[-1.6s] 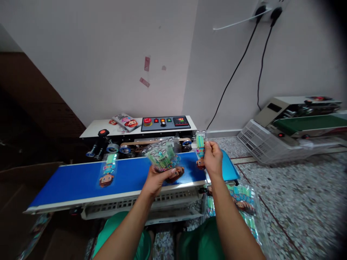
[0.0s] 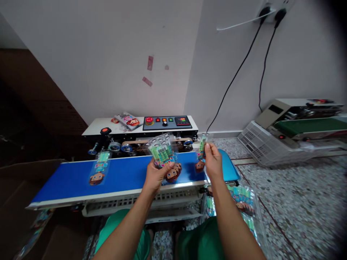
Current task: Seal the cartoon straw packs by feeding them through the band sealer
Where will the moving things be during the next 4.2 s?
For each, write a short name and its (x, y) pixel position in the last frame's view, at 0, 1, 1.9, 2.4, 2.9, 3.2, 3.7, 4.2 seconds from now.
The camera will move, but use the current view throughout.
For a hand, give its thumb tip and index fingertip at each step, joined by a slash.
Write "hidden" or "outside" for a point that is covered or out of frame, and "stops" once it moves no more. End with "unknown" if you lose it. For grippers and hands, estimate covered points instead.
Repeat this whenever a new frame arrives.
cartoon straw pack: (202, 152) (152, 161) (152, 161) hidden hidden hidden hidden hidden
cartoon straw pack: hidden hidden (202, 155) (185, 160) (185, 160) (185, 160) (185, 160) hidden
cartoon straw pack: hidden hidden hidden hidden hidden (199, 158) (168, 160) (123, 164)
right hand: (205, 146)/(200, 147) (181, 153)/(177, 149) (207, 146)/(205, 149) (190, 145)/(189, 145) unknown

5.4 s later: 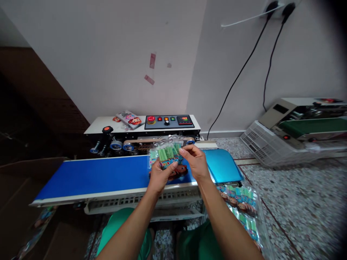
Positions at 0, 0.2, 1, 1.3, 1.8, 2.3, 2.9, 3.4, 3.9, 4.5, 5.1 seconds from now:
cartoon straw pack: hidden (182, 150) (191, 157) (170, 160) (124, 164) (124, 164) hidden hidden hidden hidden hidden
cartoon straw pack: hidden hidden hidden (178, 153) (201, 156) (171, 159) (120, 165) (120, 165) hidden hidden hidden
cartoon straw pack: hidden hidden hidden hidden hidden (174, 153) (199, 156) (164, 155) (164, 155) (164, 155) hidden
cartoon straw pack: hidden hidden hidden hidden hidden hidden hidden (176, 153) (205, 155) (186, 179) (186, 179)
left hand: (178, 162)/(174, 155) (177, 161)/(174, 155) (176, 160)/(172, 158) (176, 160)/(173, 155) (178, 161)/(176, 159) (178, 162)/(175, 158) (179, 162)/(176, 159) (183, 167)/(178, 160) (181, 165)/(178, 159) (184, 165)/(181, 159) (243, 226)/(239, 214)
right hand: (181, 150)/(182, 151) (188, 147)/(186, 150) (194, 145)/(195, 142) (188, 150)/(183, 149) (207, 149)/(205, 150) (185, 153)/(180, 152) (206, 149)/(205, 150) (188, 154)/(184, 154) (212, 150)/(210, 151) (225, 152)/(221, 150) (246, 228)/(244, 233)

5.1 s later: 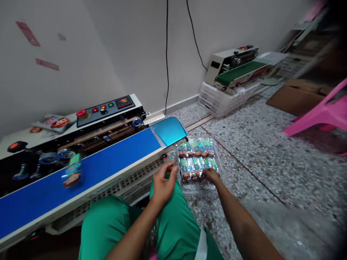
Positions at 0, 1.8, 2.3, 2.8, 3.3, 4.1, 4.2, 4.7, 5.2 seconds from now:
stack of cartoon straw packs: hidden (188, 175) (184, 128) (166, 126) (169, 126) (123, 134) (113, 137) (97, 139) (98, 143)
cartoon straw pack: hidden hidden hidden hidden hidden hidden (119, 123) (116, 118) (148, 129)
left hand: (178, 171)/(177, 163) (176, 166)/(177, 165) (190, 137)/(183, 120) (172, 127)/(167, 118) (171, 129)/(168, 118) (127, 137)/(129, 131) (119, 139)/(122, 133) (103, 140)/(105, 136) (105, 144)/(106, 141)
right hand: (204, 168)/(204, 172) (187, 172)/(189, 172) (181, 139)/(184, 128) (168, 131)/(168, 119) (168, 131)/(170, 120) (132, 132)/(128, 127) (122, 133)/(124, 126) (126, 117)/(127, 115) (153, 124)/(154, 126)

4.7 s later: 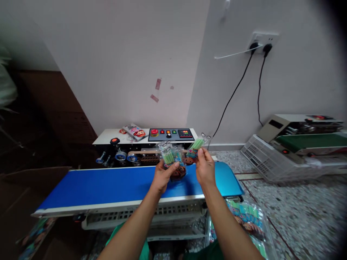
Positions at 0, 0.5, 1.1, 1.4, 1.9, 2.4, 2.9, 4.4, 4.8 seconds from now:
cartoon straw pack: (195, 149) (204, 166) (174, 170) (152, 172) (152, 172) (152, 172) hidden hidden hidden
cartoon straw pack: hidden hidden hidden hidden (192, 163) (203, 171) hidden hidden hidden
cartoon straw pack: hidden hidden hidden hidden hidden hidden hidden (181, 165) (201, 165)
right hand: (201, 151)/(197, 148) (210, 162)/(207, 164) (186, 168)/(178, 165) (186, 168)/(185, 167) (201, 162)/(198, 162) (209, 163)/(207, 165) (189, 168)/(184, 165) (184, 171)/(179, 168) (203, 162)/(201, 163)

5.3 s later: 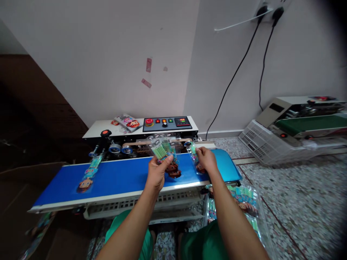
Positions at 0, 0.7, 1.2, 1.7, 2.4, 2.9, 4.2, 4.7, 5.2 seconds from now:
cartoon straw pack: (195, 157) (142, 167) (142, 167) (142, 167) hidden hidden hidden hidden hidden
cartoon straw pack: hidden (184, 152) (201, 156) (183, 168) (183, 168) (183, 168) hidden hidden hidden
cartoon straw pack: hidden hidden hidden (176, 150) (202, 156) hidden (55, 178) hidden hidden
cartoon straw pack: hidden hidden hidden hidden hidden (179, 151) (162, 155) stops
cartoon straw pack: hidden hidden hidden hidden hidden hidden (174, 161) (205, 158) (188, 174)
left hand: (172, 157)/(169, 153) (172, 155)/(168, 151) (172, 156)/(170, 153) (176, 159)/(173, 153) (177, 159)/(173, 155) (181, 161)/(178, 157) (186, 164)/(177, 156) (184, 164)/(177, 153) (187, 166)/(181, 156)
right hand: (198, 148)/(197, 151) (190, 154)/(186, 154) (207, 151)/(205, 152) (189, 153)/(185, 149) (207, 153)/(204, 153) (186, 155)/(182, 151) (183, 161)/(179, 160) (210, 152)/(208, 154) (220, 150)/(217, 148)

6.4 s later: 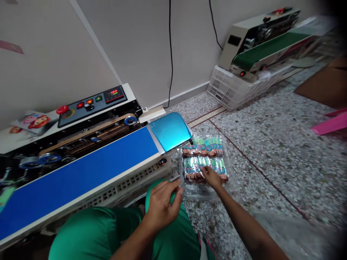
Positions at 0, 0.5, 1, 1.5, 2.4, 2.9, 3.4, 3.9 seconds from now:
clear plastic tray of straw packs: (205, 164) (206, 167) (211, 185) (208, 192) stops
stack of cartoon straw packs: (216, 147) (216, 147) (216, 147) (216, 147) (215, 166) (214, 166) (214, 166) hidden
left hand: (179, 192)/(182, 183) (179, 195)/(181, 189) (176, 197)/(177, 191) (181, 200)/(183, 193) (173, 190)/(177, 186) (177, 188)/(180, 184) stops
right hand: (201, 171)/(202, 172) (195, 201)/(192, 200) (209, 231)/(207, 229) unknown

